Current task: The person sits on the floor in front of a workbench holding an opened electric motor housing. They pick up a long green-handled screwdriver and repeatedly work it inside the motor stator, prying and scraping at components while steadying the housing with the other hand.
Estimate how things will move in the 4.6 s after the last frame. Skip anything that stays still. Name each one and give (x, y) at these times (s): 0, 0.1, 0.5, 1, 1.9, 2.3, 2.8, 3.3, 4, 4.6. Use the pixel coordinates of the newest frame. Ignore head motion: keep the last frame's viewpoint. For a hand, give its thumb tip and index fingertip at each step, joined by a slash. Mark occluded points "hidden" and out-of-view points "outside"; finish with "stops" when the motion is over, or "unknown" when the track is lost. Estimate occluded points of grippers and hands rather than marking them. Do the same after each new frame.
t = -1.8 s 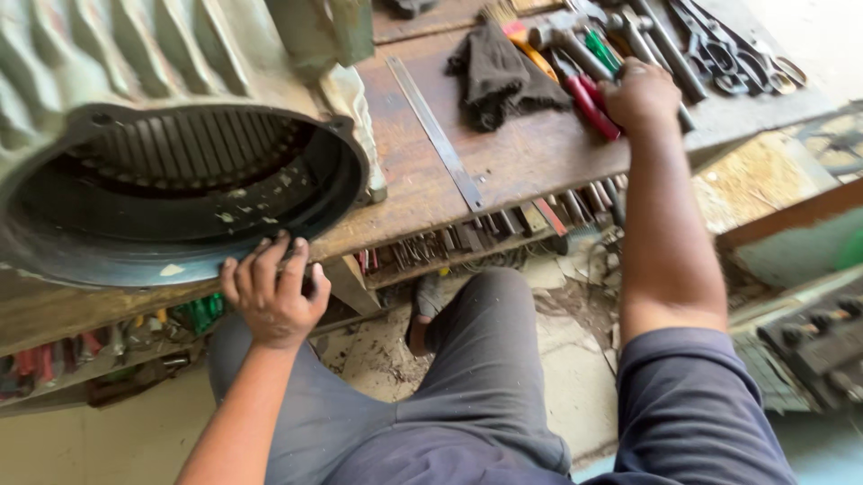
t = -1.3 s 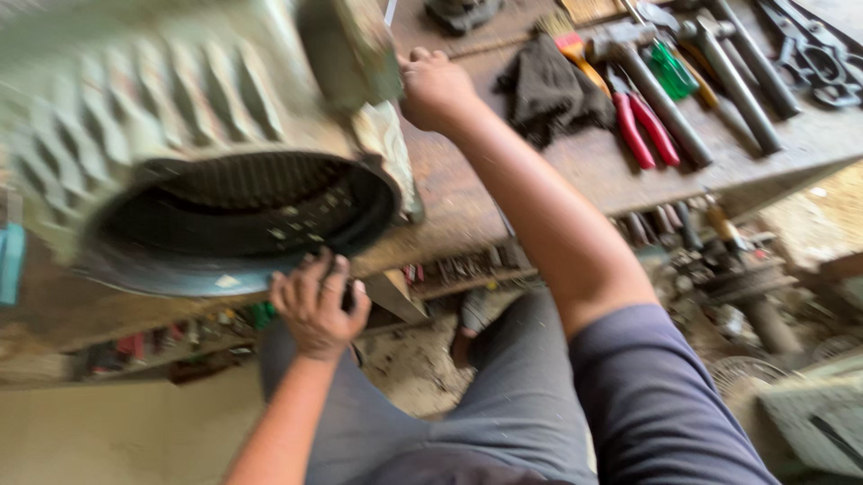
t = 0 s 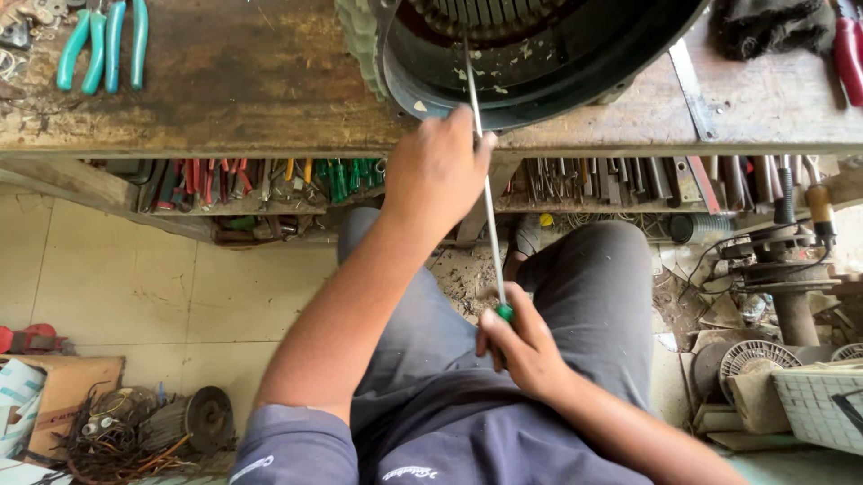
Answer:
long green-handled screwdriver: (489, 216) (483, 227) (452, 214) (444, 212) (410, 193) (417, 186) (409, 189) (423, 193) (435, 193) (437, 187)
left hand: (491, 137)/(468, 141) (471, 110)/(463, 118) (441, 82)/(439, 86) (432, 92)/(429, 92) (414, 70)/(407, 75) (422, 71)/(416, 74) (423, 68)/(418, 68) unknown
right hand: (495, 315)/(484, 297) (486, 295)/(465, 278) (449, 292)/(437, 295) (444, 285)/(433, 290) (385, 252)/(381, 280) (385, 256)/(386, 272) (379, 251)/(378, 274) (373, 257)/(384, 273) (397, 272)/(397, 289) (422, 252)/(420, 276)

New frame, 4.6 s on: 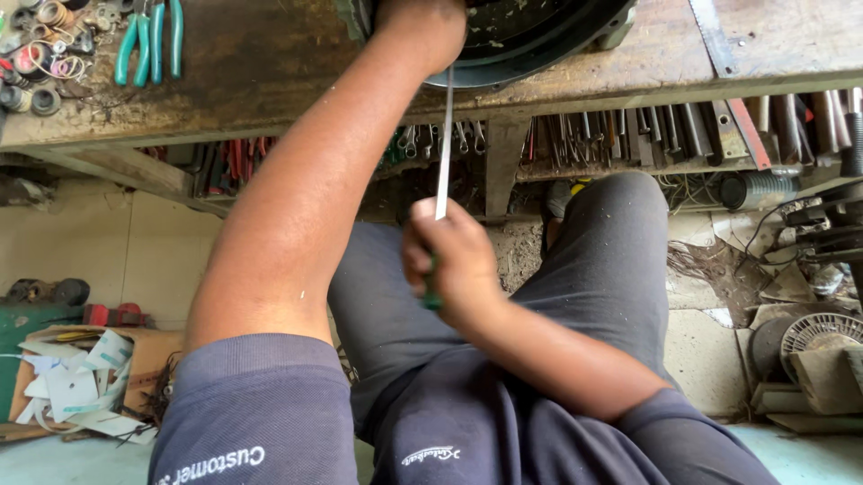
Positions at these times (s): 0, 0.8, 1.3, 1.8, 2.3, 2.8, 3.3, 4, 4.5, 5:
long green-handled screwdriver: (445, 151) (414, 152) (453, 148) (435, 162) (414, 148) (436, 153) (429, 146) (429, 150) (437, 145) (429, 153)
right hand: (424, 209)/(424, 233) (379, 219)/(386, 230) (462, 196)/(448, 224) (433, 222)/(429, 245) (378, 219)/(388, 222) (416, 217)/(407, 219) (409, 208)/(407, 223) (397, 211)/(405, 224) (433, 204)/(413, 224) (406, 222)/(411, 235)

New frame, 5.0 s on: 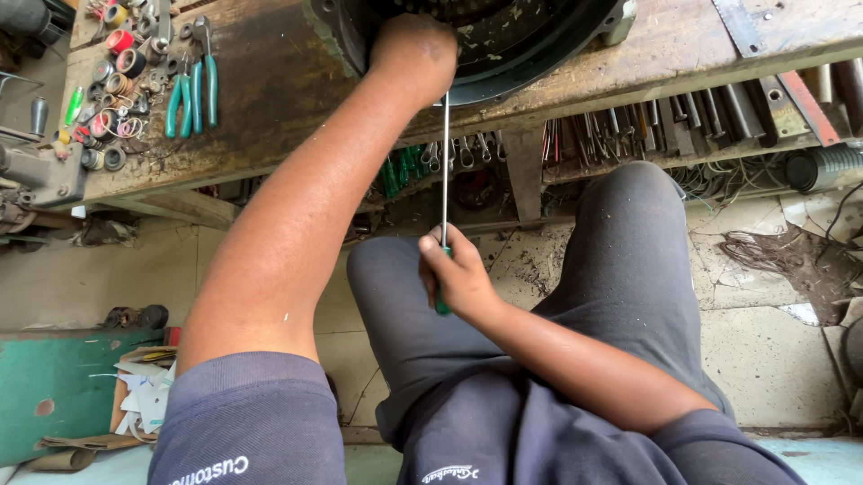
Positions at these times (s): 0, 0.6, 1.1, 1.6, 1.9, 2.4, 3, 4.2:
long green-handled screwdriver: (445, 168) (456, 171) (456, 183) (436, 178) (444, 178) (444, 172) (452, 188) (445, 168)
left hand: (444, 51)/(436, 57) (444, 51)/(436, 60) (485, 85)/(452, 65) (458, 100)/(437, 67) (474, 101)/(440, 68) (450, 149)/(432, 66) (490, 116)/(437, 70) (456, 89)/(427, 59)
right hand: (425, 239)/(431, 250) (440, 248)/(448, 255) (449, 240)/(431, 243) (404, 226)/(398, 237) (407, 233)/(413, 241) (412, 249)/(430, 248) (423, 269)/(438, 267) (425, 242)/(439, 244)

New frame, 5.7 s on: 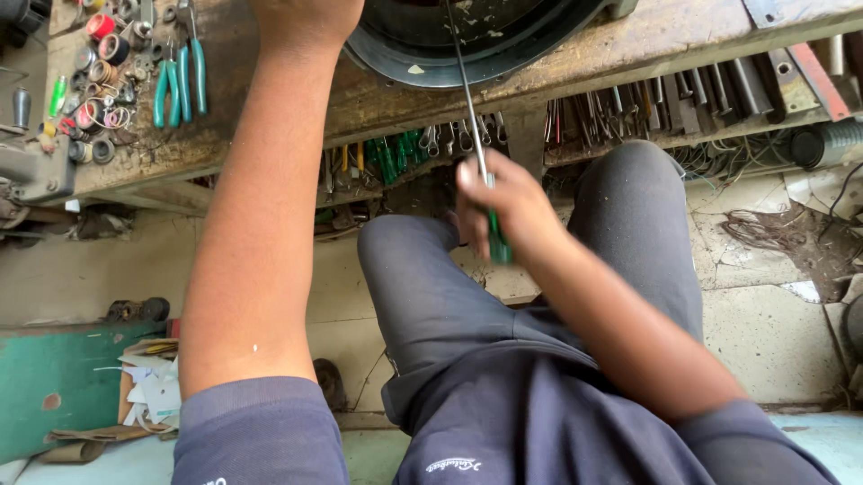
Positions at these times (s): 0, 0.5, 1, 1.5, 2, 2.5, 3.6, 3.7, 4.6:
long green-handled screwdriver: (472, 119) (503, 138) (528, 156) (479, 183) (473, 170) (468, 98) (464, 53) (466, 53) (485, 176)
right hand: (461, 178)/(469, 189) (497, 273)/(512, 267) (535, 273)/(529, 233) (482, 354)/(473, 267) (495, 342)/(485, 270) (490, 262)/(503, 190) (445, 193)/(468, 135) (445, 190)/(470, 134) (479, 330)/(478, 286)

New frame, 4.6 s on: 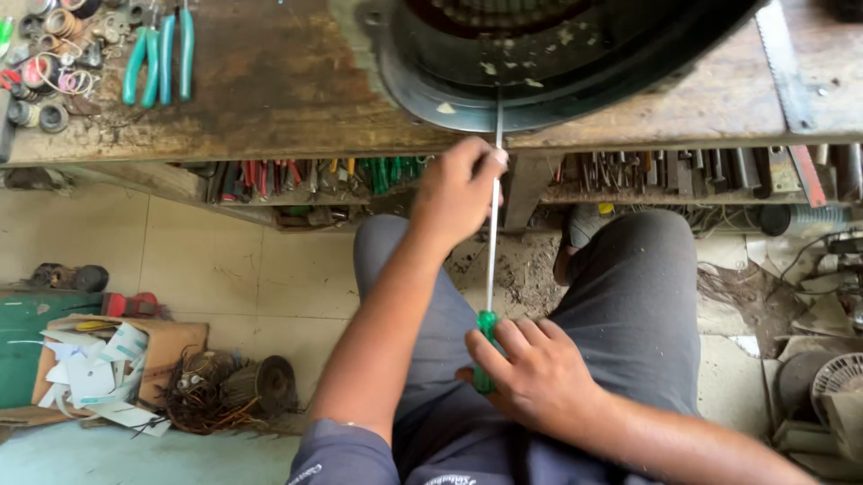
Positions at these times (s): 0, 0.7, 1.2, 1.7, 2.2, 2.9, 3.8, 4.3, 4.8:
long green-handled screwdriver: (494, 222) (508, 226) (512, 222) (508, 220) (522, 205) (472, 203) (495, 193) (489, 199) (492, 191)
left hand: (500, 153)/(497, 170) (521, 123)/(514, 146) (531, 109)/(538, 146) (526, 100)/(535, 143) (525, 108)/(534, 162) (503, 91)/(498, 148) (523, 72)/(516, 121) (523, 86)/(508, 149) (519, 86)/(510, 155)
right hand: (465, 381)/(472, 336) (469, 401)/(492, 331) (447, 402)/(476, 340) (461, 338)/(473, 331) (517, 315)/(509, 270) (432, 259)/(429, 274) (470, 254)/(455, 281) (445, 258)/(450, 269) (453, 257)/(463, 268)

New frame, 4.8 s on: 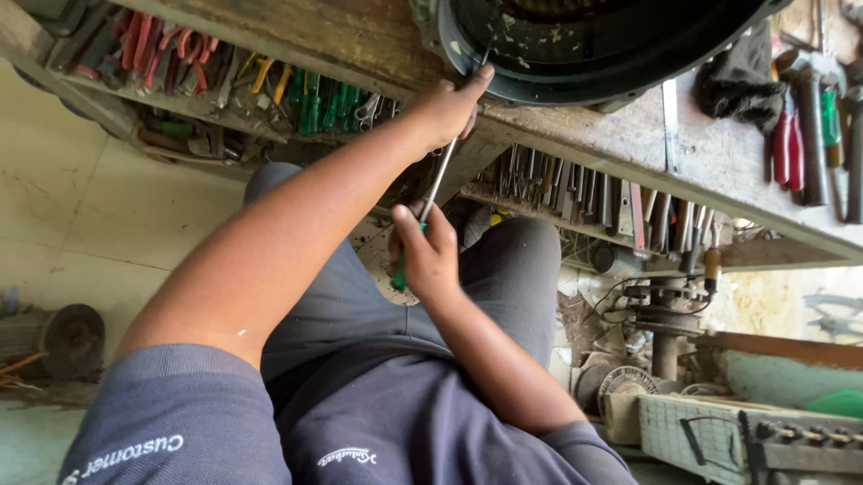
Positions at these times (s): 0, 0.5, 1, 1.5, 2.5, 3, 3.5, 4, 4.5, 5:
long green-handled screwdriver: (446, 155) (427, 158) (455, 170) (440, 154) (479, 182) (504, 51) (497, 64) (490, 62) (515, 249) (545, 203)
left hand: (490, 71)/(462, 132) (461, 92)/(434, 165) (479, 117)/(454, 162) (450, 136)/(449, 159) (481, 103)/(481, 138) (446, 124)/(453, 140) (394, 166)/(393, 188) (381, 145)/(388, 163) (471, 170)/(482, 158) (534, 113)/(542, 131)
right hand: (402, 203)/(405, 218) (373, 212)/(378, 224) (418, 237)/(407, 249) (436, 301)/(435, 257) (478, 325)/(475, 300) (449, 182)/(479, 126) (441, 191)/(465, 148) (431, 144)/(468, 103) (514, 410)/(517, 353) (534, 343)/(551, 299)

